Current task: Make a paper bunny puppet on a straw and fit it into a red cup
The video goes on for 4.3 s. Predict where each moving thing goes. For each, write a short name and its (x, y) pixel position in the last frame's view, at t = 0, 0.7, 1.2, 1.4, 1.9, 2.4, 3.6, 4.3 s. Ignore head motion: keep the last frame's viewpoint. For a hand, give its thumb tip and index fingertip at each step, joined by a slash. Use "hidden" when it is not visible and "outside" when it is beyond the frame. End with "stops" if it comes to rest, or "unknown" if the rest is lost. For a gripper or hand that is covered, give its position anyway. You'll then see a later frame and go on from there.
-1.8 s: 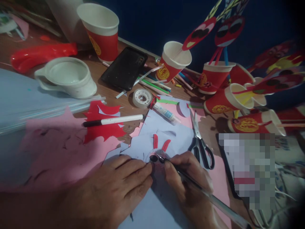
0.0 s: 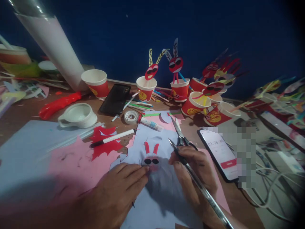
black and clear pen: (200, 184) (208, 189) (212, 192) (210, 187) (209, 176) (186, 159) (88, 192) (166, 183)
paper bunny face with red ears: (152, 160) (151, 163) (151, 163) (152, 165) (168, 164) stops
left hand: (134, 189)/(150, 179) (134, 189)/(149, 181) (136, 189)/(149, 181) (133, 191)/(149, 182) (134, 181)/(147, 179) (132, 186)/(138, 187) (147, 86)/(155, 101) (108, 147)/(120, 142)
right hand: (176, 164)/(179, 155) (182, 167)/(189, 162) (181, 168)/(185, 161) (182, 161)/(187, 152) (181, 159)/(183, 159) (174, 152)/(173, 148) (76, 206)/(83, 186) (142, 190)/(135, 160)

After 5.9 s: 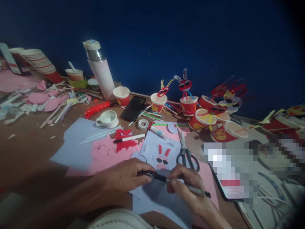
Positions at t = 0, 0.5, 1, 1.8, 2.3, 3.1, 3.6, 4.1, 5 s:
black and clear pen: (180, 185) (178, 208) (176, 195) (184, 143) stops
paper bunny face with red ears: (162, 160) (162, 160) (162, 160) (162, 160) (160, 163) (155, 163) (165, 171) (160, 172) (166, 177)
left hand: (148, 180)/(155, 181) (146, 205)/(147, 213) (149, 201)/(153, 204) (154, 174)/(153, 177) (152, 188)/(150, 195) (149, 187)/(150, 193) (149, 185)/(152, 188) (149, 186)/(151, 192) (150, 186)/(151, 190)
right hand: (172, 178)/(172, 186) (166, 206)/(166, 211) unknown

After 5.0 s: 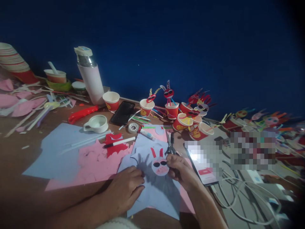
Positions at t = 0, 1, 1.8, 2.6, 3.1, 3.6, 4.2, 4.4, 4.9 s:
paper bunny face with red ears: (160, 165) (135, 163) (89, 152) (143, 165) (143, 168) (142, 168) (140, 167) (137, 167) (136, 167)
bunch of green and white straws: (142, 120) (142, 120) (142, 120) (142, 120) (145, 124) (148, 126) (151, 126) (150, 126) (153, 125)
left hand: (142, 185)/(143, 189) (139, 166)/(137, 165) (93, 156)/(92, 150) (134, 170)/(137, 168) (133, 171)/(136, 174) unknown
right hand: (166, 162)/(169, 165) (155, 172)/(154, 170) (163, 167)/(161, 168) (141, 124)/(142, 122) (152, 126)/(152, 129) (158, 128)/(157, 129) (160, 126)/(158, 128) (161, 127)/(158, 128) (165, 125)/(162, 128)

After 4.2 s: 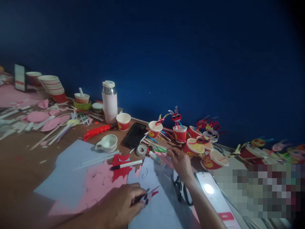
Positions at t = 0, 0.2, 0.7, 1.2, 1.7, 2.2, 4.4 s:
white straw: hidden hidden hidden hidden (157, 150) (157, 149) (150, 143)
left hand: (144, 204)/(149, 202) (140, 193)/(144, 202) (148, 143)/(149, 144) (148, 144)/(146, 145) (148, 144)/(146, 145) (146, 144)/(145, 144) (150, 143)/(149, 137)

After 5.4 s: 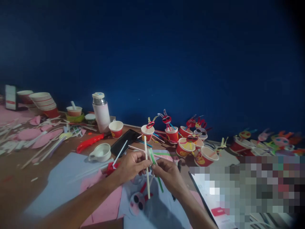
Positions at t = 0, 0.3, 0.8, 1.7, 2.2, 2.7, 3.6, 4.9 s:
bunch of green and white straws: (156, 169) (159, 165) (160, 166) (147, 178) (147, 180) (146, 184) (145, 181) (150, 172)
white straw: (147, 167) (146, 165) (130, 150) (124, 150) stops
left hand: (153, 162)/(151, 164) (152, 158)/(150, 165) (135, 148)/(136, 143) (151, 162)/(154, 162) (155, 168)/(157, 167) (153, 164)/(155, 165) (152, 164)/(155, 163) (153, 167)/(155, 174)
right hand: (151, 164)/(152, 171) (156, 161)/(156, 170) (157, 160)/(156, 169) (151, 171)/(148, 180) (158, 162)/(157, 161) (162, 158)/(159, 163) (157, 165)/(157, 161) (156, 164)/(158, 173)

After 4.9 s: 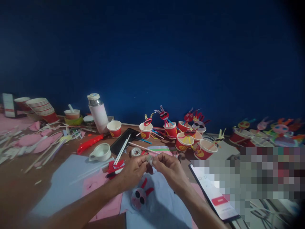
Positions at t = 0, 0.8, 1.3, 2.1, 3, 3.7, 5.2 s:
bunch of green and white straws: (148, 167) (145, 176) (143, 173) (144, 173) (148, 168) stops
left hand: (151, 163)/(154, 169) (152, 162)/(157, 161) (151, 160)/(154, 155) (157, 168)/(157, 162) (153, 164)/(157, 157) (152, 161)/(157, 153) (152, 162)/(156, 156)
right hand: (153, 160)/(155, 168) (166, 148)/(166, 155) (162, 155)/(161, 159) (153, 160)/(155, 165) (154, 160)/(157, 167) (154, 159)/(156, 164) (155, 162)/(154, 170)

